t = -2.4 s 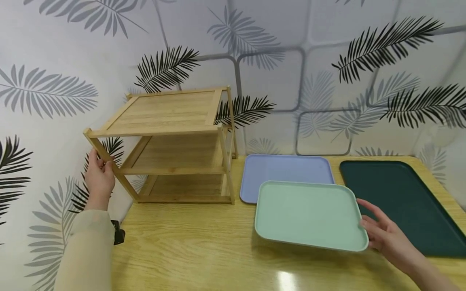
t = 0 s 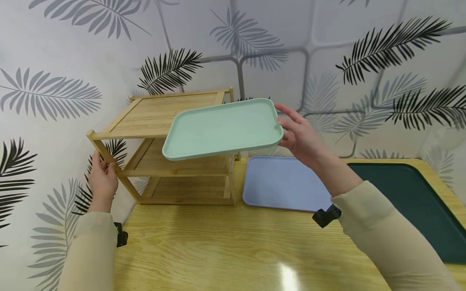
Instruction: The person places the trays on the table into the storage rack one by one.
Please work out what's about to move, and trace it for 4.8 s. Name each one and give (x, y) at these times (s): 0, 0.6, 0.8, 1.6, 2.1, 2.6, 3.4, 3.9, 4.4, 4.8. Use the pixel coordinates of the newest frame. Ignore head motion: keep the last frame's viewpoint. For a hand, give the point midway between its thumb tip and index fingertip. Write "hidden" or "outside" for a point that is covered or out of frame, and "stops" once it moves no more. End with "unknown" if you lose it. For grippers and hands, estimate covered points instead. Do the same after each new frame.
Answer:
light green tray: (224, 129) (218, 119) (211, 117) (207, 116) (195, 114) (177, 112) (166, 111) stops
right hand: (273, 115) (265, 110) (259, 109) (253, 126) (234, 128) (212, 127) (219, 121) (281, 168) (300, 197) (297, 205)

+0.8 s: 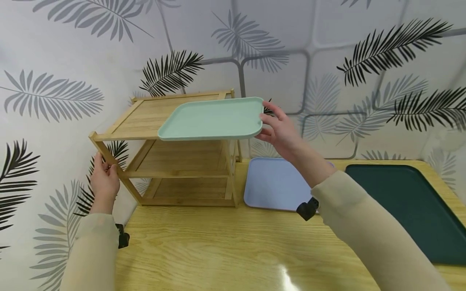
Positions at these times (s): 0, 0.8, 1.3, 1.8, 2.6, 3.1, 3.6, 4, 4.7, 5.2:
light green tray: (213, 119) (208, 117) (196, 115) (179, 114) (168, 112) stops
lavender blue tray: (289, 185) (289, 185) (289, 185) (289, 185) (289, 185) (289, 185) (289, 185) (297, 183) (301, 200) (305, 214)
right hand: (260, 111) (255, 128) (236, 130) (213, 128) (220, 123) (282, 169) (301, 198) (298, 206) (305, 227) (311, 237)

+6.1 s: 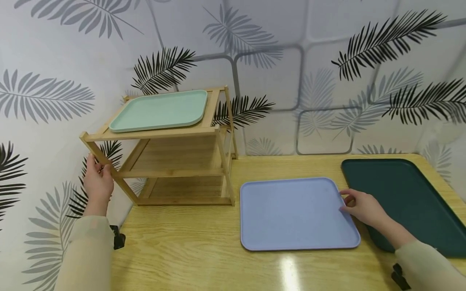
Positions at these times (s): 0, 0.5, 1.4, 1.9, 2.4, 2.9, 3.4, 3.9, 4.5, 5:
lavender blue tray: (296, 213) (294, 214) (292, 227) (288, 231) (288, 235) (268, 240) (221, 236) (196, 226) (180, 218) (165, 216)
right hand: (333, 197) (332, 196) (338, 205) (339, 209) (342, 213) (326, 215) (295, 209) (274, 204) (250, 198) (233, 195)

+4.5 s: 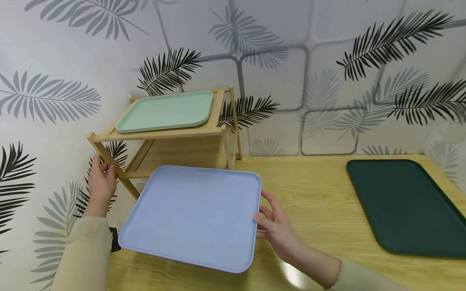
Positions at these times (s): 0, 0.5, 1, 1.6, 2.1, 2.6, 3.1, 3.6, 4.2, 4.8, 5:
lavender blue tray: (197, 215) (180, 213) (171, 208) (170, 181) (173, 177) (173, 176) (175, 172) (177, 164) (177, 161) (178, 156) (179, 155)
right hand: (255, 198) (239, 195) (227, 189) (221, 178) (223, 176) (214, 196) (215, 192) (220, 180) (219, 175) (216, 170) (214, 168)

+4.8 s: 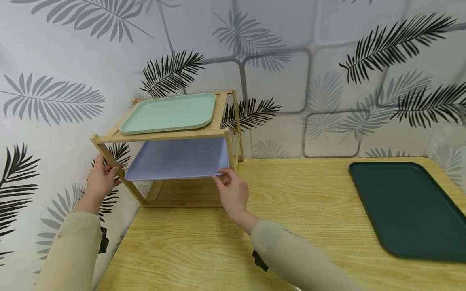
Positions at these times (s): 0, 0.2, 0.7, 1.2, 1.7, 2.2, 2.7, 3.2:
dark green tray: (410, 209) (410, 209) (410, 209) (410, 209) (410, 209) (414, 208) (405, 208) (345, 204)
right hand: (218, 172) (217, 170) (215, 170) (268, 190) (338, 189) (356, 193) (344, 204) (324, 222)

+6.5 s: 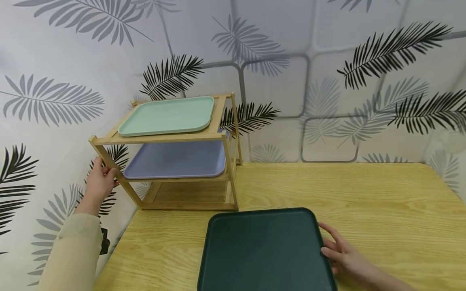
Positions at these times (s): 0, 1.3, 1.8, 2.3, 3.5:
dark green tray: (266, 255) (191, 241) (180, 228) (185, 214) (190, 208)
right hand: (314, 227) (244, 222) (229, 213) (228, 204) (223, 226)

